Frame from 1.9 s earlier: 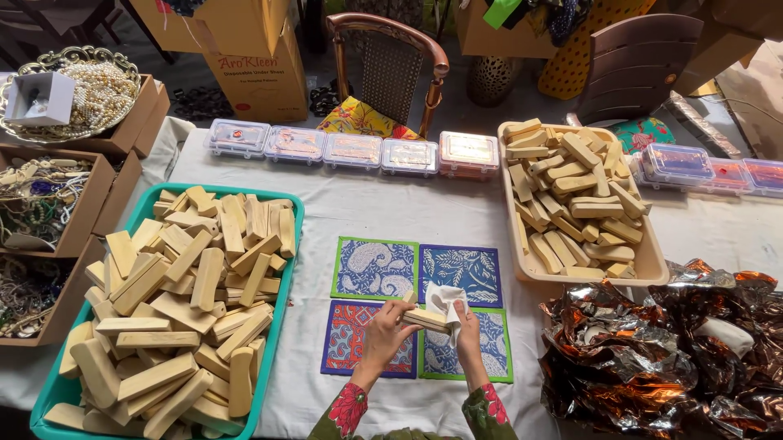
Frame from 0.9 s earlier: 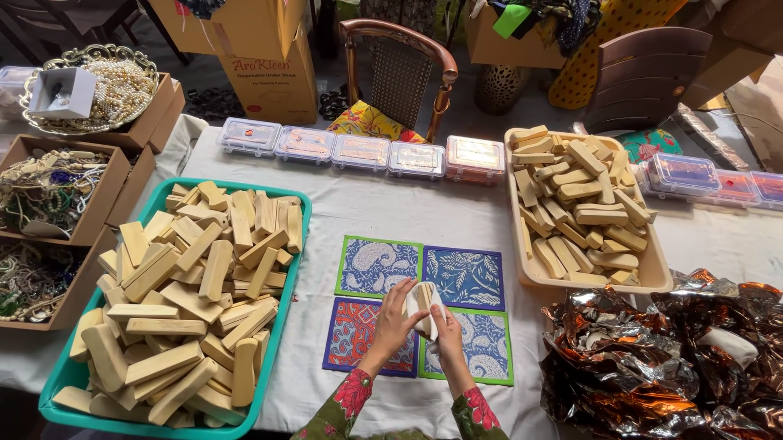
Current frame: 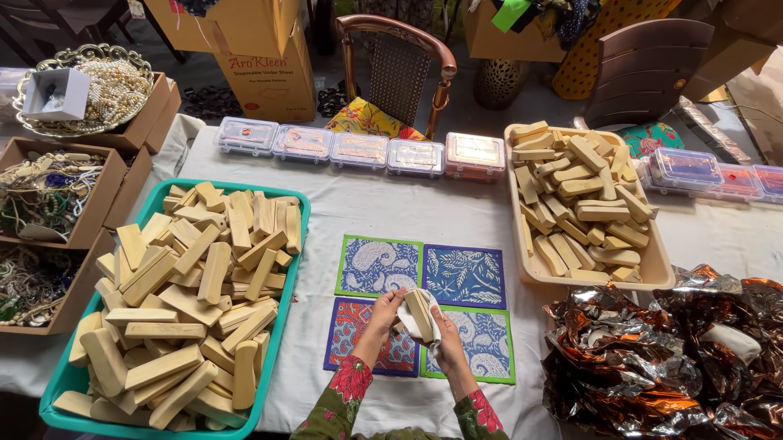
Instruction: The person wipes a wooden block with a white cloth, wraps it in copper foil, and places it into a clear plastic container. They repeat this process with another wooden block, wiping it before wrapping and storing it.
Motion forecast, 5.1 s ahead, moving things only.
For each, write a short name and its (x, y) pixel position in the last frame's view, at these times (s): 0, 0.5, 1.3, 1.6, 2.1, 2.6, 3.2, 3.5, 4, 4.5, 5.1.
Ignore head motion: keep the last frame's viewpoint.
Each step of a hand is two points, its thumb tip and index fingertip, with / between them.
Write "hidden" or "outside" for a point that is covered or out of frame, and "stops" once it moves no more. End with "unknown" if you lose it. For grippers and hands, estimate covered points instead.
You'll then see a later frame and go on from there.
white cloth: (420, 318) (453, 314) (434, 305) (445, 296) (430, 306) (466, 304) (429, 322) (439, 317) (445, 298) (435, 317) (482, 312)
pale wooden block: (416, 314) (436, 318) (412, 301) (410, 299) (422, 293) (406, 308) (409, 300) (418, 306) (408, 308) (422, 312) (411, 304)
pale wooden block: (423, 312) (442, 313) (433, 304) (446, 304) (430, 302) (459, 325) (427, 299) (425, 305) (450, 321) (433, 312) (434, 323)
left hand: (403, 289)/(410, 296) (433, 322)/(436, 302) (433, 324)/(432, 305) (441, 332)/(438, 303) (423, 288)/(419, 268) (452, 347)/(455, 336) (425, 322)/(417, 296) (426, 308)/(416, 275) (450, 350)/(455, 325) (429, 327)/(424, 295) (430, 335)/(418, 320)
right hand: (437, 307)/(421, 306) (466, 302)/(451, 305) (452, 303)/(437, 294) (462, 296)/(451, 284) (440, 304)/(433, 295) (485, 310)/(471, 305) (443, 307)/(429, 302) (445, 305)/(434, 301) (468, 305)/(450, 305) (448, 308)/(437, 306) (493, 313)/(498, 313)

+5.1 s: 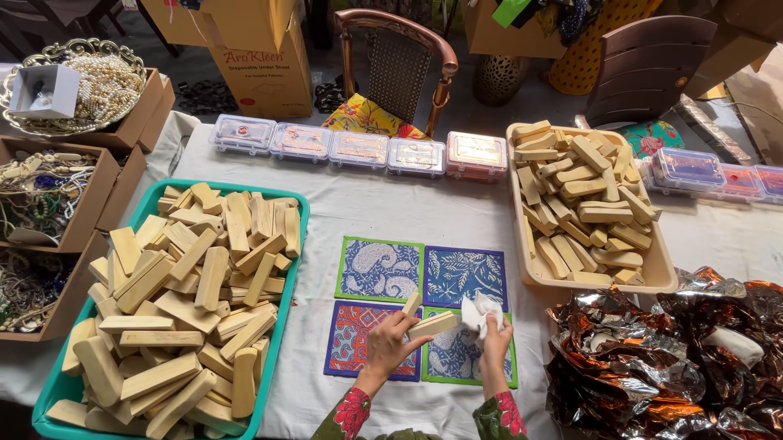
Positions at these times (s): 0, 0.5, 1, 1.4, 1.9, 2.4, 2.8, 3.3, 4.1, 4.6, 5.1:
white cloth: (481, 312) (535, 300) (537, 306) stops
pale wooden block: (410, 307) (408, 307) (407, 310) (408, 308) (406, 313) (422, 311) (423, 319) (423, 317) (414, 316) (429, 312) (431, 308)
pale wooden block: (433, 325) (413, 322) (427, 319) (447, 310) (442, 319) (429, 321) (435, 320) (432, 321) (416, 322) (428, 319) (431, 316)
left hand: (430, 338)/(417, 322) (413, 334)/(402, 325) (414, 318)/(427, 335) (410, 320)/(405, 305) (404, 321)/(394, 303) (424, 323)/(418, 304) (422, 330)/(417, 314) (427, 331)/(420, 311) (402, 334)/(398, 309) (412, 324)/(413, 304) (408, 320)/(412, 301)
right hand: (492, 312)/(497, 312) (500, 309)/(531, 299) (441, 313)/(423, 307) (440, 313)/(451, 300) (436, 324)/(446, 310) (432, 314)/(430, 309) (440, 313)/(433, 309) (435, 316)/(429, 310) (425, 328)/(430, 299) (443, 322)/(442, 302) (445, 323)/(446, 302)

